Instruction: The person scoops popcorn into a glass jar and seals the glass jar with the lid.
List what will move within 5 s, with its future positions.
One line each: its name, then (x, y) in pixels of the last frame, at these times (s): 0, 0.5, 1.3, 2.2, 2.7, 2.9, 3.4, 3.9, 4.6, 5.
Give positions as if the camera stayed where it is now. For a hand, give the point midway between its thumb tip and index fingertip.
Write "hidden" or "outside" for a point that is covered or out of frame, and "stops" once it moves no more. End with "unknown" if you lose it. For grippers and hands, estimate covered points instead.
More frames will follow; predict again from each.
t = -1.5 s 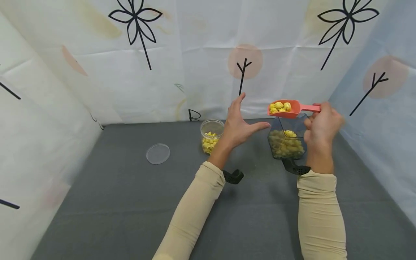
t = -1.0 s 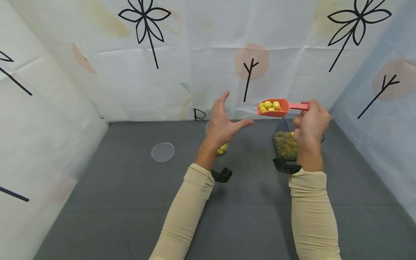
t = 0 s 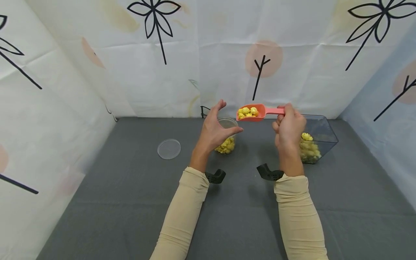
coral plastic scoop: (259, 112) (255, 114) (249, 117) (246, 117) (245, 118) (247, 117) (260, 111) (281, 106) (311, 105) (324, 108)
left hand: (231, 113) (232, 118) (232, 120) (232, 122) (232, 122) (232, 122) (232, 120) (246, 117) (275, 117) (290, 120)
right hand: (283, 105) (279, 107) (270, 107) (264, 106) (265, 106) (268, 105) (283, 102) (307, 95) (344, 93) (359, 95)

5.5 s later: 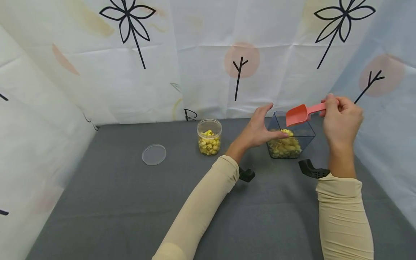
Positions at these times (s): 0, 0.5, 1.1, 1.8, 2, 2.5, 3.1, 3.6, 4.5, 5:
coral plastic scoop: (303, 113) (298, 121) (299, 123) (297, 127) (296, 129) (296, 133) (294, 132) (293, 132) (295, 131) (297, 131)
right hand: (327, 97) (317, 106) (314, 111) (306, 115) (305, 117) (301, 123) (304, 120) (305, 120) (313, 119) (315, 121)

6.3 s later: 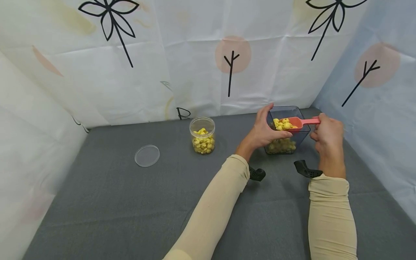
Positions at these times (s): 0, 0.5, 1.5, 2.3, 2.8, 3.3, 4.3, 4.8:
coral plastic scoop: (296, 123) (298, 123) (301, 122) (306, 117) (303, 115) (296, 109) (270, 105) (256, 105)
left hand: (282, 117) (282, 117) (282, 117) (281, 117) (272, 112) (262, 106) (233, 101) (216, 104)
right hand: (318, 116) (320, 115) (324, 114) (331, 112) (328, 111) (323, 107) (295, 99) (282, 100)

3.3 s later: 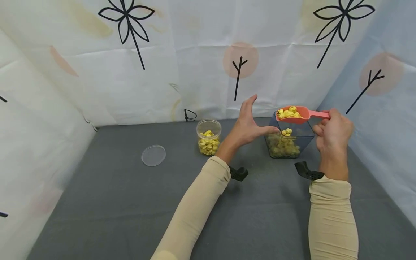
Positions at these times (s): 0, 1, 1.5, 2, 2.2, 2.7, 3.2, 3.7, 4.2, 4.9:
coral plastic scoop: (302, 114) (276, 109) (262, 109) (247, 111) (243, 113) (236, 117) (231, 118) (227, 120) stops
left hand: (268, 111) (240, 104) (223, 106) (217, 117) (215, 119) (215, 122) stops
right hand: (328, 113) (300, 104) (287, 105) (270, 104) (265, 106) (258, 109) (252, 109) (247, 108) stops

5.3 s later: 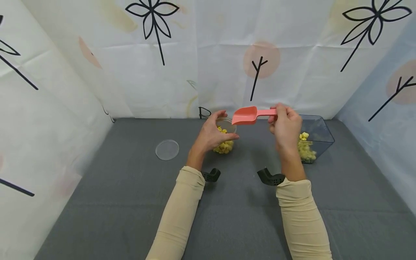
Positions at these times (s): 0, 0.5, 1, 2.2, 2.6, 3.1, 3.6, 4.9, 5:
coral plastic scoop: (252, 114) (268, 109) (291, 104) (329, 114) (328, 121) (321, 127) (318, 130) (314, 140) (314, 140)
left hand: (231, 123) (231, 113) (246, 106) (301, 118) (309, 120) stops
right hand: (274, 105) (294, 100) (320, 93) (363, 102) (355, 106) (338, 112) (332, 118) (320, 128) (320, 129)

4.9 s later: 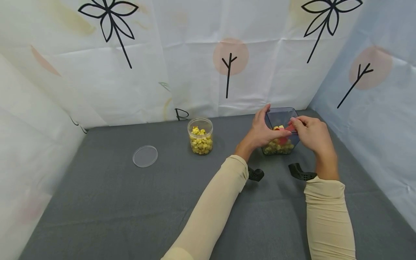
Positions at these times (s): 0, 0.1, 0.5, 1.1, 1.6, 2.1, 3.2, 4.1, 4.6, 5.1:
coral plastic scoop: (287, 132) (286, 132) (286, 132) (286, 129) (286, 128) (289, 126) (292, 126) (296, 123) (300, 119) (298, 117)
right hand: (291, 121) (291, 121) (291, 120) (296, 117) (301, 115) (308, 114) (310, 114) (318, 114) (324, 114) (322, 111)

